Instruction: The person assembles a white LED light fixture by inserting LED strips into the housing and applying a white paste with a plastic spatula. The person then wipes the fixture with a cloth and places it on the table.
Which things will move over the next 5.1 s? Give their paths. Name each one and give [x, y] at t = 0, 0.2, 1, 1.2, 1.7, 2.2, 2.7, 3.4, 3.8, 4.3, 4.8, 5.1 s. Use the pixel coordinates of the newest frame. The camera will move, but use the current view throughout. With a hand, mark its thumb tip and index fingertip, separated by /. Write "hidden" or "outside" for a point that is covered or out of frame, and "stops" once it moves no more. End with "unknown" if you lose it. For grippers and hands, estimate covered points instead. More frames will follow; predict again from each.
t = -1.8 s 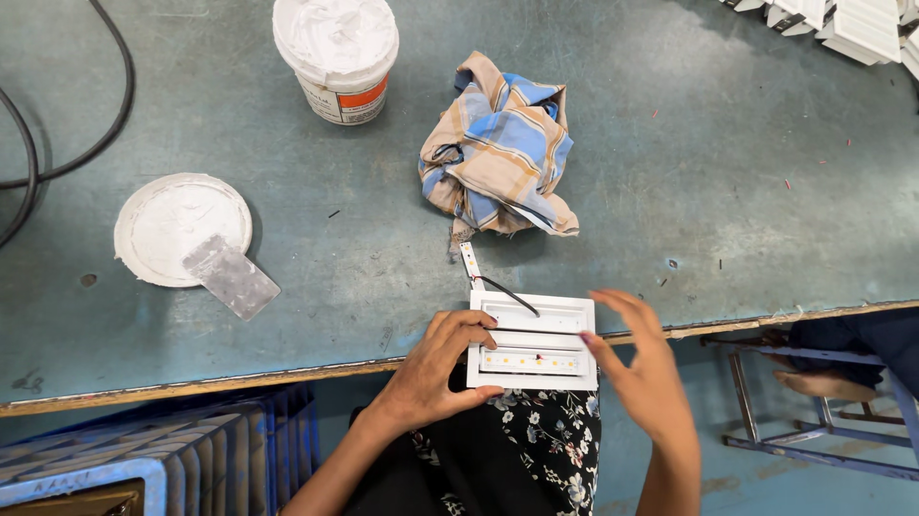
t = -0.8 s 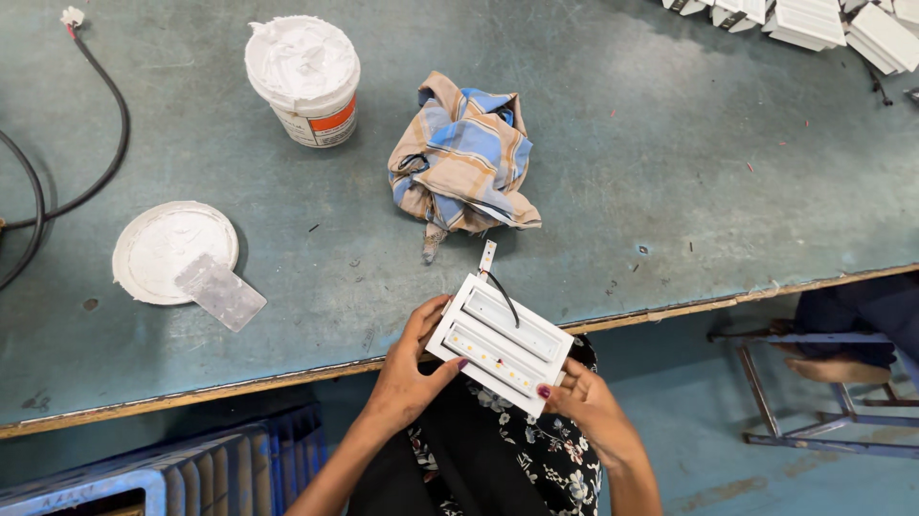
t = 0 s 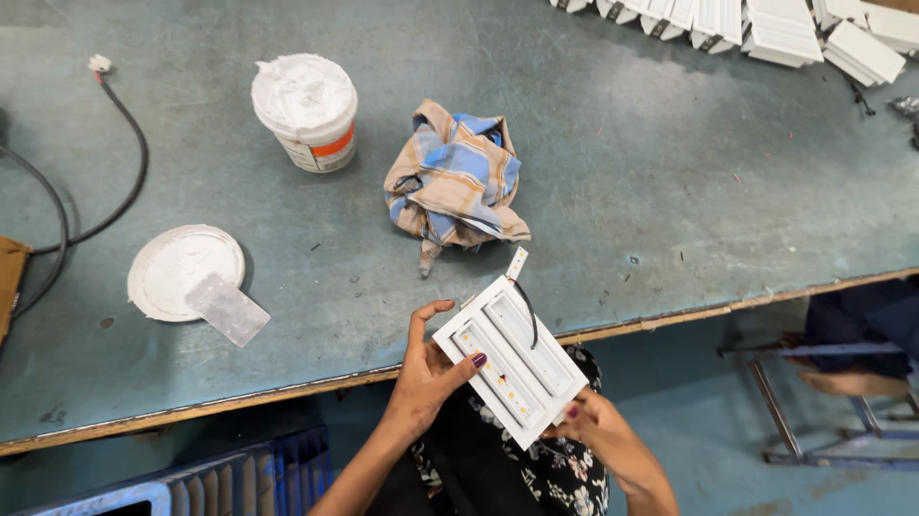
white LED light fixture housing: [511, 361] [483, 393] [455, 469] [417, 429] [406, 293] [398, 252] [353, 236] [250, 257] [215, 274] [168, 283] [151, 278] [268, 282]
white LED strip with black wire: [517, 264] [510, 290] outside outside [438, 431] [435, 352] [430, 280] [294, 248] [267, 252] [220, 260] [144, 260] [177, 287]
left hand: [480, 362]/[453, 308] [435, 387]/[417, 328] [550, 403]/[514, 366] [513, 409]/[486, 363] [472, 238]/[434, 266] [435, 202]/[434, 203] [339, 301]/[299, 187] [233, 318]/[216, 216] [216, 346]/[194, 215] [178, 331]/[150, 225] [134, 346]/[112, 236] [241, 258]/[245, 227]
right hand: [567, 405]/[543, 391] [556, 433]/[536, 406] outside/[556, 501] outside/[495, 496] [472, 435]/[443, 418] [444, 356]/[436, 345] [433, 296]/[448, 266] [293, 258]/[295, 240] [262, 262]/[272, 252] [207, 271]/[221, 260] [93, 280]/[113, 254] [92, 297]/[105, 280]

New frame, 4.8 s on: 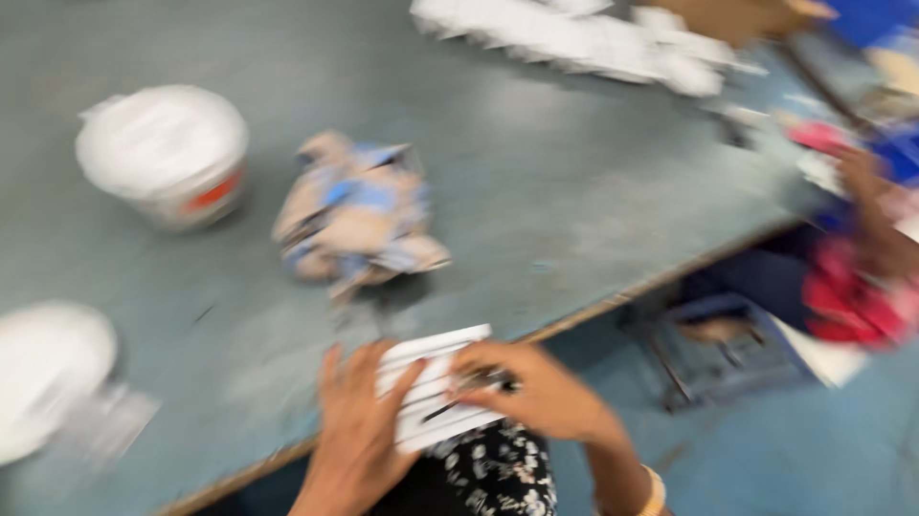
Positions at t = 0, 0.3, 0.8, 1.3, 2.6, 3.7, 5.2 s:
white LED light fixture housing: [435, 387] [400, 360] [409, 326] [447, 353] [432, 323] [445, 305] [406, 307]
white LED strip with black wire: [485, 378] [460, 389] [466, 377] [471, 369] [435, 327] [448, 311] [422, 308]
left hand: [421, 441]/[417, 364] [372, 345]/[371, 318] [393, 324]/[385, 294] [433, 387]/[433, 330] [431, 349]/[417, 299] [437, 320]/[433, 311] [401, 323]/[396, 316]
right hand: [468, 401]/[458, 379] [436, 413]/[427, 398] [448, 359]/[449, 355] [469, 380]/[464, 366] [443, 324]/[435, 323] [462, 313]/[455, 307] [451, 306]/[450, 301]

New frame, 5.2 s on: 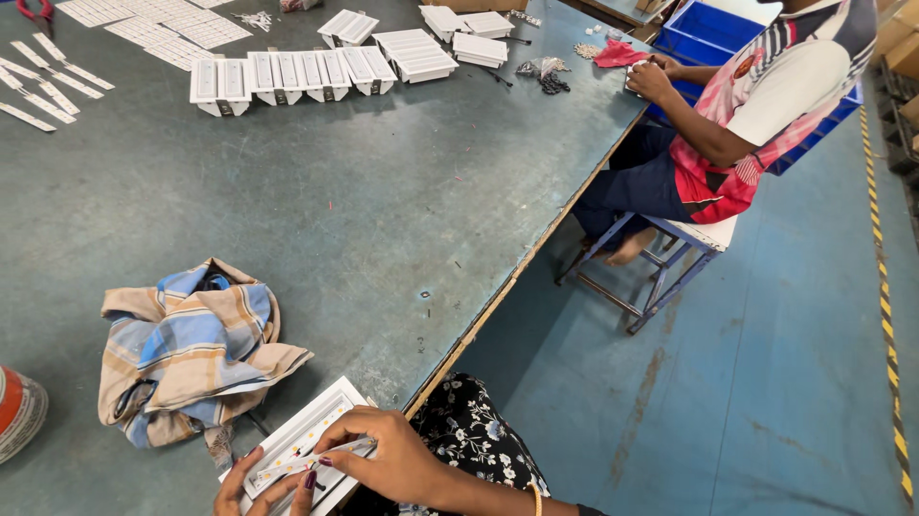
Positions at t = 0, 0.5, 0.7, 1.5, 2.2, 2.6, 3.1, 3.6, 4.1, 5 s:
white LED light fixture housing: [304, 453] [309, 460] [319, 468] [331, 466] [344, 448] [347, 436] [362, 438] [362, 428] [352, 429] [345, 433]
white LED strip with black wire: [309, 462] [326, 480] [324, 494] [343, 469] [351, 453] [354, 442] [365, 445] [365, 433] [355, 435] [348, 439]
left hand: [305, 482]/[295, 477] outside/[253, 459] outside/[264, 439] outside/[315, 465] [332, 477]/[336, 468] [332, 466]/[336, 451] [346, 470]/[347, 452] [345, 459]/[346, 442] [335, 462]/[337, 445] [332, 465]/[332, 448]
right hand: [328, 459]/[325, 449] [342, 477]/[333, 466] [345, 497]/[328, 484] [358, 467]/[353, 458] [376, 449]/[370, 436] [383, 456]/[383, 389] [382, 448]/[381, 419] [363, 456]/[346, 433] [360, 434]/[355, 401] [354, 455]/[337, 429]

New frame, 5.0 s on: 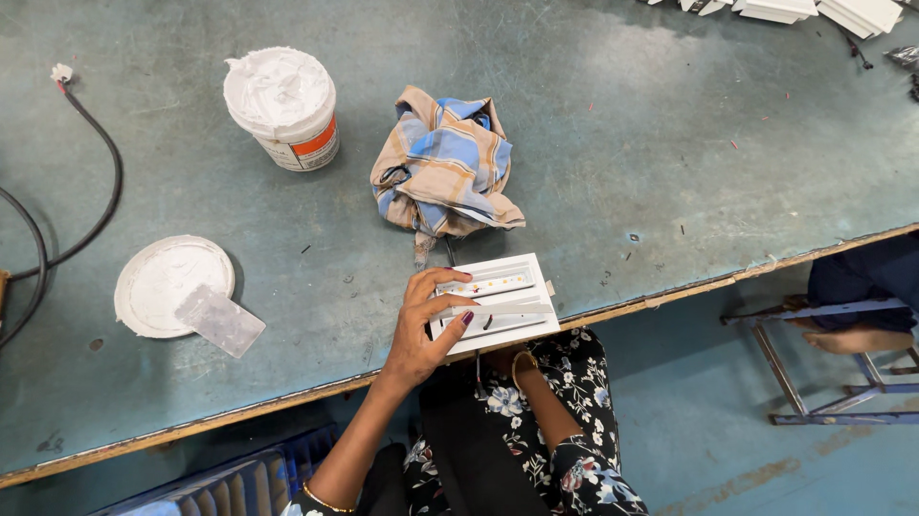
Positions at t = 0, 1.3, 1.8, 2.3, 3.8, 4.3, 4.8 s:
white LED light fixture housing: [492, 304] [477, 295] [478, 293] [477, 283] [471, 279] [472, 275] [468, 270]
white LED strip with black wire: [492, 311] [480, 303] [479, 300] [478, 291] [475, 284] [474, 281] [471, 277]
flat grey spatula: [220, 320] [220, 320] [220, 320] [220, 320] [249, 286] [254, 266] [250, 210]
left hand: [470, 320]/[475, 309] [455, 312]/[461, 300] [451, 311]/[458, 299] [454, 300]/[457, 289] [450, 295]/[455, 284] [453, 291]/[456, 279] [449, 283]/[451, 273]
right hand: [466, 330]/[465, 301] [470, 348]/[473, 329] [445, 329]/[446, 297] [475, 364]/[478, 356] [216, 330]/[237, 293] [247, 298]/[246, 282] [234, 225]/[233, 211]

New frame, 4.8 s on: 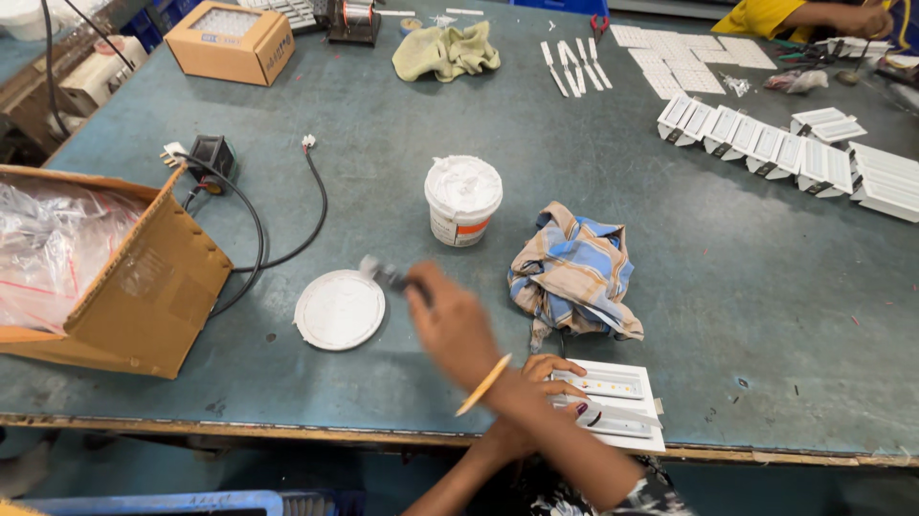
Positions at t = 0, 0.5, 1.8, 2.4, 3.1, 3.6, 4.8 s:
white LED light fixture housing: [606, 403] [592, 382] [582, 364] [585, 350] [598, 356] [610, 404] [620, 404]
white LED strip with black wire: [609, 411] [591, 388] hidden hidden hidden [606, 408] [623, 428]
flat grey spatula: [393, 278] [484, 158] [458, 169] [473, 164] [495, 181] [693, 343] [674, 441]
left hand: [583, 411]/[584, 399] [571, 391]/[575, 382] [582, 368]/[583, 367] [584, 358]/[584, 358] [584, 361]/[582, 359] [585, 415]/[595, 403] [614, 445]/[619, 420]
right hand: [413, 297]/[416, 283] [481, 162]/[485, 152] [467, 176]/[462, 150] [472, 162]/[484, 143] [501, 183]/[498, 171] [702, 359]/[694, 338] [701, 487]/[673, 444]

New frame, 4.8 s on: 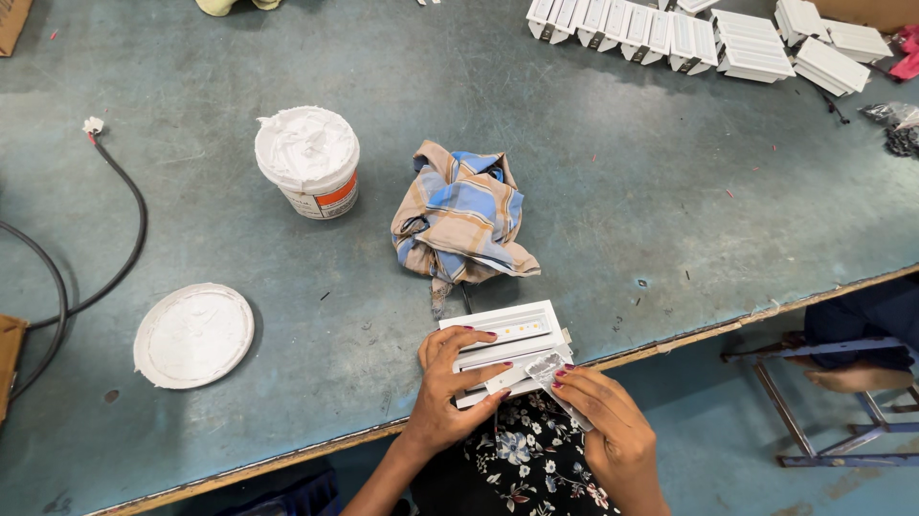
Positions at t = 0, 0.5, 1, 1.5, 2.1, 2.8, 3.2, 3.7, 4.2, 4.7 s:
flat grey spatula: [557, 386] [560, 391] [561, 384] [564, 380] [571, 390] [578, 381] [578, 380] [588, 385] [590, 395] [556, 406]
left hand: [506, 398]/[507, 369] [504, 399]/[506, 372] [506, 402]/[510, 374] [508, 402]/[511, 375] [509, 402]/[514, 375] [511, 402]/[515, 375] [509, 404]/[514, 377] [512, 403]/[516, 376] [513, 405]/[518, 379] [519, 412]/[522, 383]
right hand: [597, 418]/[561, 384] [597, 423]/[562, 388] [602, 416]/[565, 380] [605, 412]/[568, 376] [608, 418]/[574, 386] [617, 413]/[581, 379] [619, 411]/[583, 376] [627, 421]/[591, 384] [625, 428]/[592, 391] [590, 432]/[561, 404]

